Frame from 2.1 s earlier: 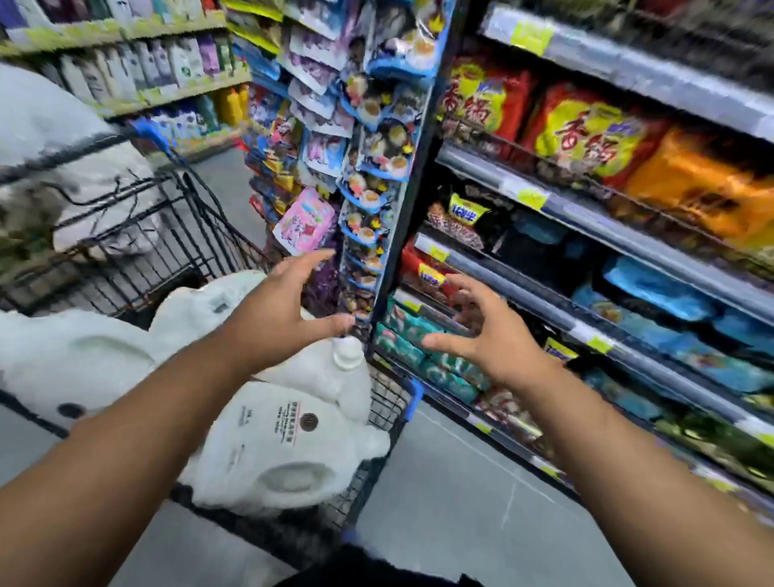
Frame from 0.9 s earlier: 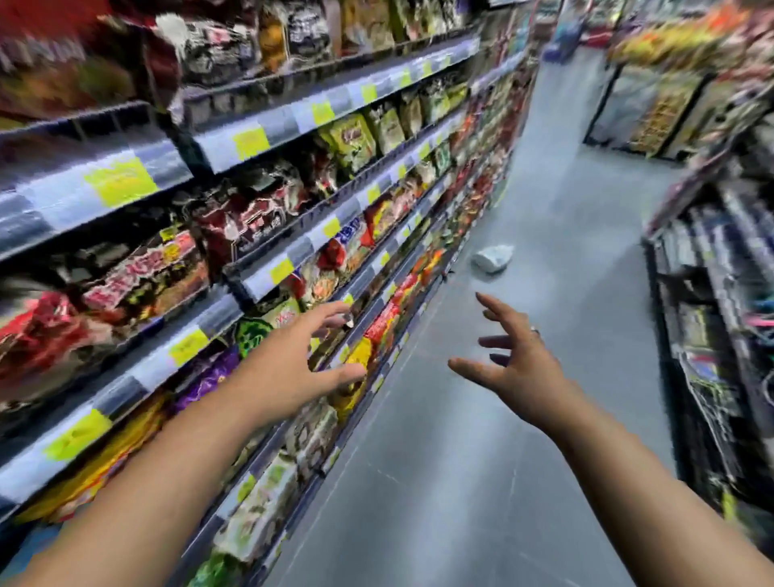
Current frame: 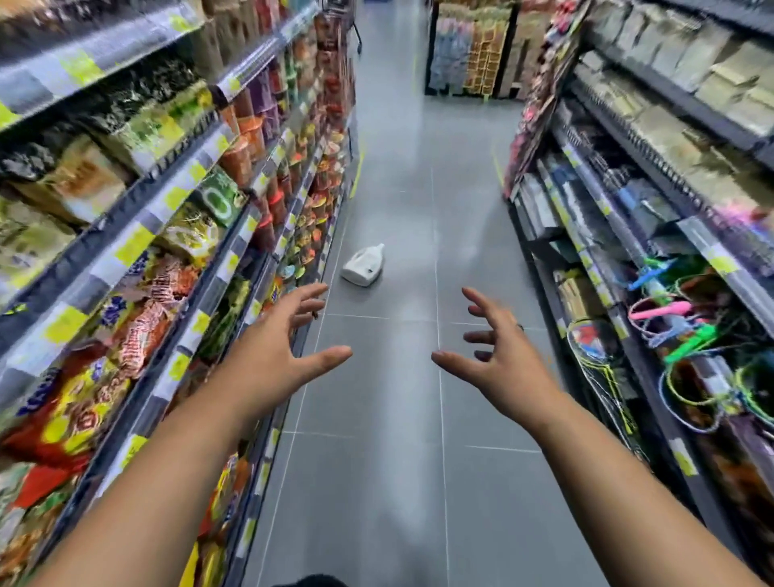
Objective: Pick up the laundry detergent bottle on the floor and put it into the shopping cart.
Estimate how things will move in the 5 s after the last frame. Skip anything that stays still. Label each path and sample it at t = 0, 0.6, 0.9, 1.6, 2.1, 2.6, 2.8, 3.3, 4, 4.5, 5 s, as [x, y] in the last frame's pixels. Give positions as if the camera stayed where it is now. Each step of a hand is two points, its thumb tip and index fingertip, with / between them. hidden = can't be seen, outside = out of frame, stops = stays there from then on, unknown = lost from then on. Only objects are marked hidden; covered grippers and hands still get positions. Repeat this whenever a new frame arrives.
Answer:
white laundry detergent bottle: [363, 266] [363, 266] [363, 266] [363, 266] [363, 266] [363, 266] [363, 266] [366, 267] [372, 244] [400, 159] outside
left hand: [348, 339]/[330, 275] [370, 152]/[358, 130] [377, 144]/[369, 124] [363, 117]/[355, 119] [359, 172]/[354, 170] [359, 230]/[352, 229] [358, 248]/[351, 244] [363, 260]/[357, 255] [369, 241]/[360, 230] [392, 165]/[382, 151] [452, 13]/outside
right hand: [431, 346]/[461, 282] [409, 172]/[429, 140] [407, 151]/[422, 129] [380, 137]/[386, 124] [378, 184]/[386, 178] [375, 238]/[381, 231] [372, 253]/[379, 246] [369, 257]/[380, 252] [376, 233]/[386, 226] [400, 152]/[414, 139] outside

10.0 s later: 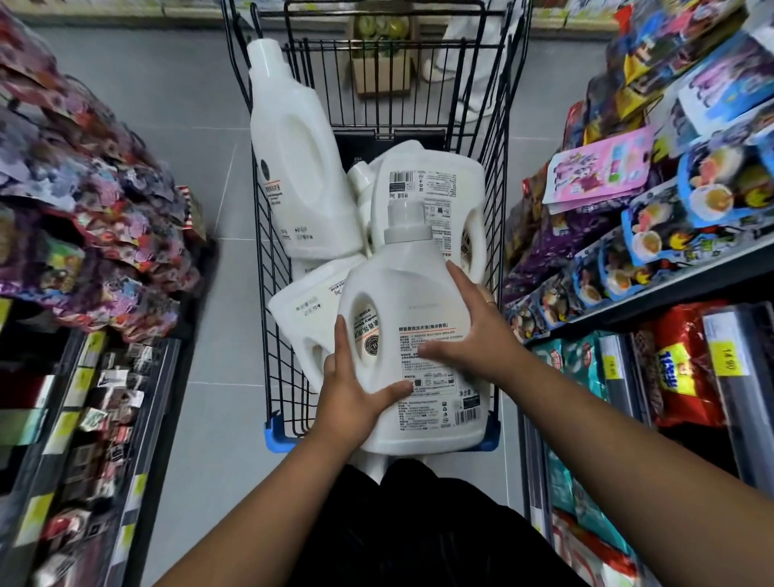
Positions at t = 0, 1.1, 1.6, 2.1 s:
white laundry detergent bottle: [411, 341] [410, 360] [416, 365] [415, 370]
left hand: [412, 386]/[336, 317] [412, 411]/[336, 333] [416, 417]/[342, 334] [404, 414]/[342, 326]
right hand: [417, 352]/[446, 263] [416, 374]/[452, 290] [422, 382]/[461, 302] [420, 392]/[472, 314]

